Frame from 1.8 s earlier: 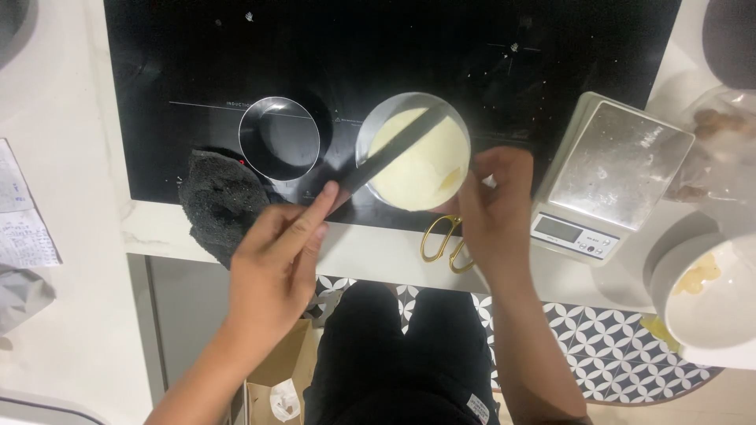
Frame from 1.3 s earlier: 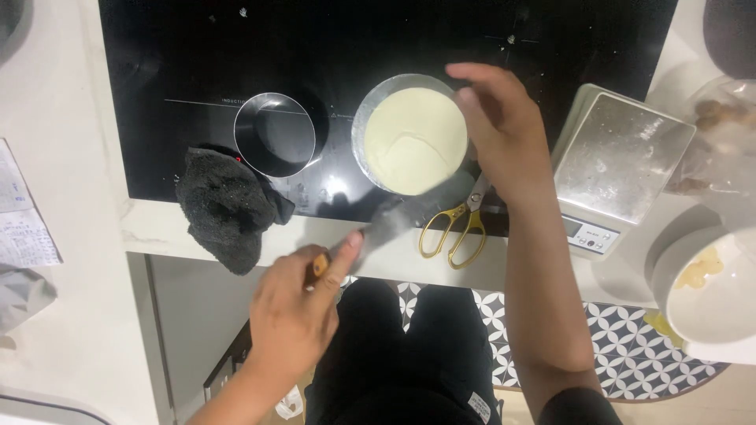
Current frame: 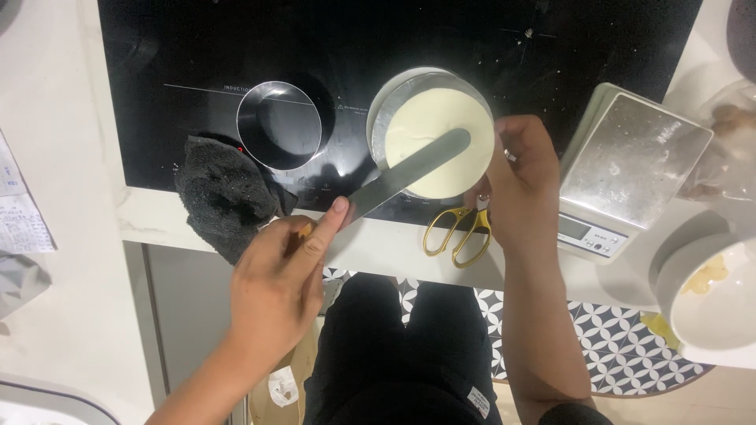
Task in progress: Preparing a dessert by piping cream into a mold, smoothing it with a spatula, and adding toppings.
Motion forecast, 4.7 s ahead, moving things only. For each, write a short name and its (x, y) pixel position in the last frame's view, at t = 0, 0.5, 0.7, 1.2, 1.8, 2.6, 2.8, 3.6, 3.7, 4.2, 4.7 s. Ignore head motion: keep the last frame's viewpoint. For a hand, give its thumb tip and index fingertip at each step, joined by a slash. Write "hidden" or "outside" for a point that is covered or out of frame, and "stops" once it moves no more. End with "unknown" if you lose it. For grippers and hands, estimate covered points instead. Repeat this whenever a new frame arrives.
orange-handled metal spatula: (378, 191) (394, 223) (381, 225) (697, 295) outside hidden hidden (364, 73) (355, 23) (366, 8) (360, 50)
small cream cake on round metal base: (435, 138) (427, 120) (425, 116) (281, 76) (281, 76) (281, 76) (281, 76) (281, 76) (281, 76) (399, 41) (406, 29)
left hand: (316, 254)/(341, 205) (353, 277)/(360, 230) (360, 281)/(378, 245) (618, 365)/(631, 296) outside outside outside (322, 158)/(315, 103) (308, 96)/(314, 33) (299, 71)/(331, 6) (302, 101)/(343, 35)
right hand: (491, 134)/(488, 133) (471, 153)/(482, 145) (478, 147)/(489, 141) (576, 370)/(573, 363) outside outside outside (428, 154)/(476, 63) (400, 135)/(464, 14) (387, 126)/(454, 5) (392, 119)/(461, 5)

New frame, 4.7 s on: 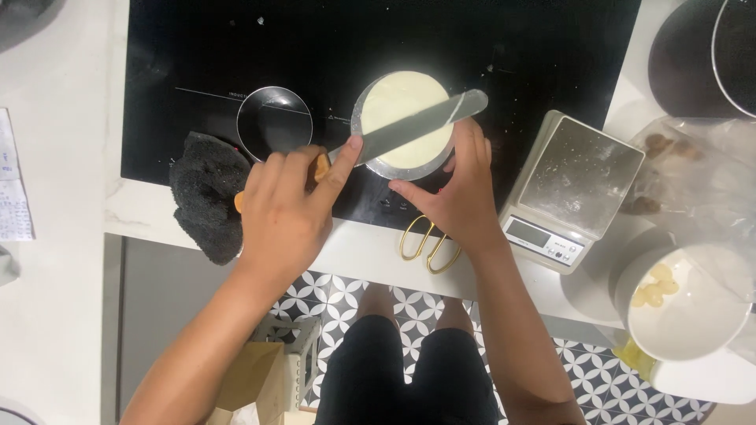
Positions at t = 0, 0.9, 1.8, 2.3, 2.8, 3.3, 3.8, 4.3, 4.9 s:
orange-handled metal spatula: (369, 145) (638, 366) outside outside hidden hidden hidden hidden hidden
small cream cake on round metal base: (405, 123) (368, 131) stops
pale round fruit piece: hidden hidden hidden hidden (688, 350) (549, 360) (353, 147) (356, 125) (355, 129)
left hand: (318, 183)/(355, 136) (636, 413)/(633, 409) (619, 371)/(615, 359) (578, 294)/(581, 277) outside outside (354, 158)/(349, 125) (343, 127)/(353, 92) (345, 132)/(356, 92)
right hand: (393, 192)/(450, 105) outside/(582, 408) outside outside unknown

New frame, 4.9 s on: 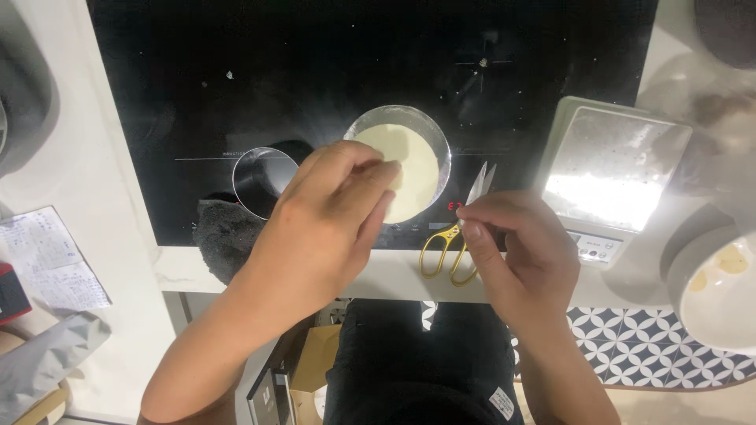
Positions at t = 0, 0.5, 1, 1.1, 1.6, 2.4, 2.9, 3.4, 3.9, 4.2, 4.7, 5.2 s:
pale round fruit piece: (395, 179) (409, 194) stops
pale round fruit piece: hidden hidden hidden hidden (607, 316) (421, 242) (392, 163) (393, 171) (394, 181) stops
pale round fruit piece: hidden hidden hidden hidden hidden hidden hidden hidden hidden hidden (750, 296) (642, 318)
left hand: (390, 203)/(398, 166) (451, 286)/(461, 270) (552, 331)/(564, 320) (554, 334)/(566, 323) (613, 363)/(642, 351) (406, 258)/(396, 237) (383, 191)/(382, 162) (374, 191)/(374, 163) (385, 234)/(387, 212) (497, 295)/(507, 282) (560, 323)/(572, 310) (486, 308)/(492, 296)
right hand: (469, 226)/(471, 211) outside outside outside (622, 345)/(647, 333) (430, 246)/(432, 231) (412, 191)/(411, 177) (417, 183)/(406, 177) (741, 324)/(740, 312) (727, 274)/outside outside (701, 360)/(712, 332)

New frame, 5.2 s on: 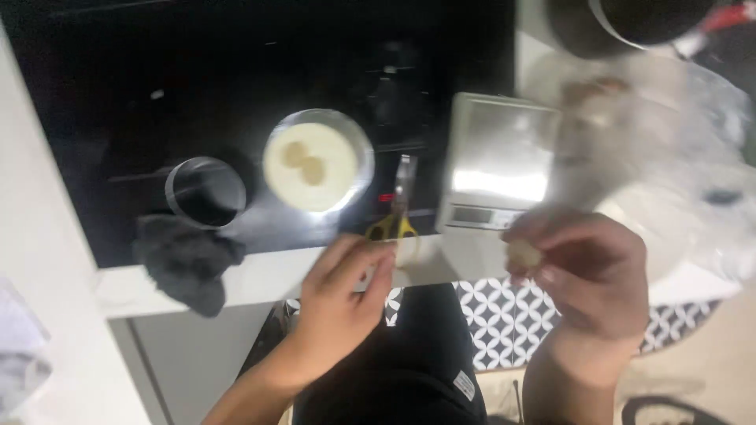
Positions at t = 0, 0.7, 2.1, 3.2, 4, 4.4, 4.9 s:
pale round fruit piece: (523, 254) (326, 140) stops
pale round fruit piece: hidden hidden (642, 241) (301, 214) (260, 165) (258, 162) (257, 170)
left hand: (389, 262)/(391, 249) (266, 159)/(258, 138) (453, 261)/(458, 249) (318, 238)/(286, 220) (284, 184)/(260, 158) (281, 184)/(245, 142) (251, 182)/(218, 138)
right hand: (551, 271)/(554, 245) (302, 145)/(288, 121) (625, 225)/(629, 233) (332, 223)/(332, 206) (308, 178)/(294, 145) stops

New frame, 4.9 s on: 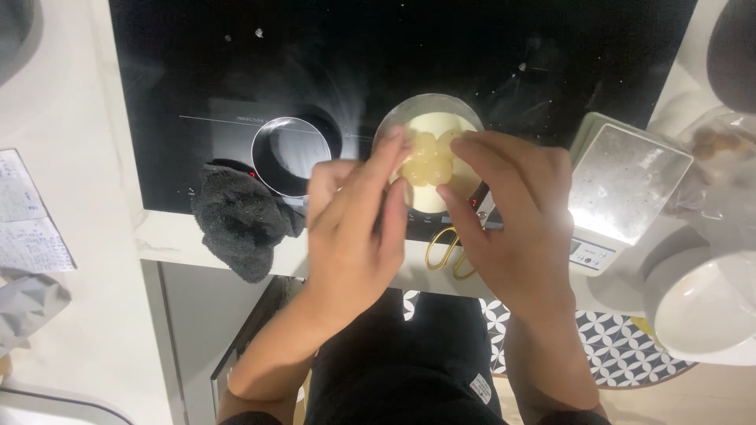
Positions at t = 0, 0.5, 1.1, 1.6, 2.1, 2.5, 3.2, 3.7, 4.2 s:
dark gray cloth: (241, 217) (242, 208) (212, 204) stops
white trash bin lid: (726, 341) (726, 341) (726, 341) (661, 310) (652, 338) (653, 332) hidden hidden hidden
clear plastic bag with fruit peels: (721, 159) (721, 159) (721, 159) (717, 190) outside stops
left hand: (392, 185)/(388, 136) (225, 247)/(206, 220) (491, 347)/(505, 332) outside outside outside outside outside outside
right hand: (443, 191)/(459, 152) (253, 278)/(243, 260) (576, 399)/(574, 386) (687, 334)/(755, 313) (693, 358)/(732, 346) (715, 362)/(730, 362) outside outside outside

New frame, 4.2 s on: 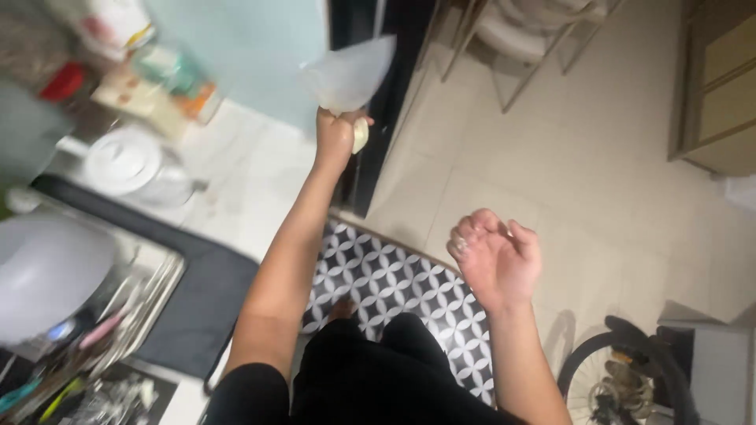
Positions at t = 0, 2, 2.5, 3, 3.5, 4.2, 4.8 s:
black refrigerator door: (384, 106) (292, 175) hidden hidden hidden hidden hidden
left hand: (357, 108)/(359, 86) (332, 378)/(337, 378) outside outside outside outside outside
right hand: (512, 223)/(484, 229) (377, 230)/(376, 249) outside outside outside outside outside

